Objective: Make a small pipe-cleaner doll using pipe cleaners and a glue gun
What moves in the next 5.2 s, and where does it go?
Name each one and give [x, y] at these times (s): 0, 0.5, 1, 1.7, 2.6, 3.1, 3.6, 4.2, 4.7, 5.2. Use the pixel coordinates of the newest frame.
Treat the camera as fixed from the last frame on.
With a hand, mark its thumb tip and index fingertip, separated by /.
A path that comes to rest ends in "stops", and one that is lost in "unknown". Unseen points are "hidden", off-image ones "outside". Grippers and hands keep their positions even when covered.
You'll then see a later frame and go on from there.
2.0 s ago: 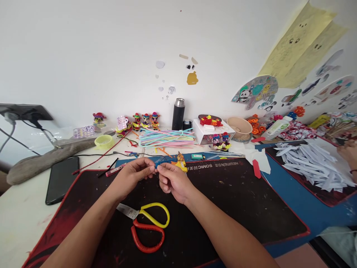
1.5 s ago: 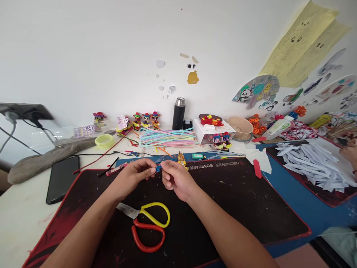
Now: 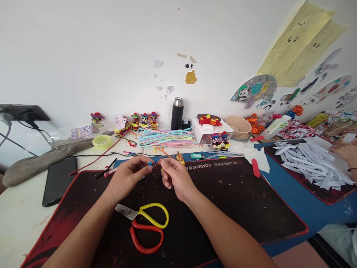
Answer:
blue pipe cleaner piece: [155, 163] [155, 167] [154, 165] [142, 157] [145, 161] [144, 162] [150, 169] [149, 165] [148, 165] [144, 163]
yellow hot glue gun: [180, 159] [180, 159] [180, 159] [180, 159] [174, 167] [179, 168] [162, 168] [160, 169] [158, 171] [157, 173]
left hand: [155, 167]/[153, 164] [157, 169]/[156, 165] [155, 166]/[151, 165] [146, 159]/[142, 157] [147, 163]/[144, 160] [147, 163]/[143, 159] [150, 175]/[150, 169] [149, 170]/[147, 165] [147, 170]/[147, 164] [143, 167]/[143, 162]
right hand: [161, 160]/[160, 165] [159, 161]/[160, 166] [163, 158]/[161, 164] [146, 186]/[150, 191] [165, 178]/[164, 169] [175, 175]/[174, 168] [161, 182]/[157, 169] [157, 187]/[151, 170] [151, 201]/[148, 174] [150, 207]/[141, 185]

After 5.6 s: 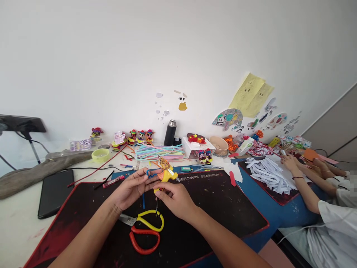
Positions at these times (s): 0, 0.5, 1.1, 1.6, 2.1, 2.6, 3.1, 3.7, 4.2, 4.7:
yellow hot glue gun: [167, 173] [164, 168] [166, 169] [147, 184] [151, 188] [163, 171] [166, 169] [167, 166] [169, 166] [174, 165]
right hand: [155, 193]/[152, 189] [156, 186]/[151, 183] [154, 186]/[155, 181] [147, 185]/[146, 182] [150, 195]/[146, 186] [162, 184]/[154, 176] [163, 189]/[151, 183] [160, 181]/[162, 180] [165, 175]/[164, 177] [171, 171]/[168, 173]

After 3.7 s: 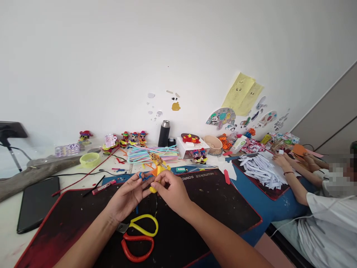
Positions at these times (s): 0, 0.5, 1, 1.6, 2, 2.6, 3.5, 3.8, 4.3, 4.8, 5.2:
blue pipe cleaner piece: [144, 176] [144, 178] [145, 177] [113, 167] [116, 172] [121, 174] [131, 169] [130, 171] [134, 173] stops
yellow hot glue gun: [160, 168] [162, 168] [166, 167] [159, 157] [157, 161] [157, 164] [160, 164] [157, 168] stops
left hand: [143, 179]/[143, 175] [145, 180]/[143, 179] [144, 177]/[142, 177] [114, 166]/[108, 169] [115, 171]/[112, 176] [122, 174]/[119, 176] [132, 169]/[129, 170] [131, 171]/[129, 171] [134, 173]/[132, 173] stops
right hand: [152, 184]/[155, 183] [158, 177]/[157, 179] [164, 173]/[161, 175] [157, 160]/[155, 165] [157, 168]/[151, 168] [155, 168]/[151, 170] [158, 166]/[151, 173] [153, 170]/[150, 182] [154, 170]/[157, 185] [152, 172]/[159, 188] [151, 173]/[159, 187]

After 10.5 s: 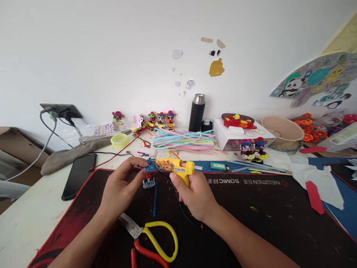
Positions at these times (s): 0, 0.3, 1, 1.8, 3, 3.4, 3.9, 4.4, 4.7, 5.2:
blue pipe cleaner piece: [150, 167] [150, 167] [149, 167] [150, 167] [148, 167] [145, 165] [143, 163] [146, 165] stops
left hand: [146, 169]/[146, 167] [146, 168]/[145, 167] [146, 168]/[145, 167] [146, 169]/[146, 167] [145, 167]/[144, 165] [144, 164]/[141, 162] [144, 162]/[140, 160] [148, 166]/[143, 163] stops

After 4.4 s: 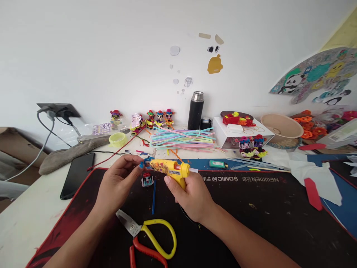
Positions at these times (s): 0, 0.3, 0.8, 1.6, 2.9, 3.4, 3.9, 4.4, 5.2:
blue pipe cleaner piece: [144, 164] [144, 165] [144, 166] [144, 165] [144, 165] [144, 165] [134, 157] [141, 161] [157, 173]
yellow hot glue gun: [172, 170] [173, 170] [172, 170] [173, 170] [172, 170] [170, 171] [173, 171] [173, 170] [181, 160]
left hand: [146, 165]/[141, 162] [145, 165]/[141, 164] [147, 166]/[142, 164] [146, 166]/[142, 164] [146, 165]/[142, 163] [143, 165]/[140, 162] [135, 158]/[132, 156] [141, 162]/[138, 159] [155, 174]/[152, 173]
right hand: [166, 177]/[177, 194] [166, 176]/[176, 193] [166, 177]/[177, 194] [166, 176]/[178, 195] [165, 177]/[177, 193] [164, 180]/[176, 194] [165, 178]/[181, 193] [165, 177]/[178, 193] [168, 166]/[171, 173]

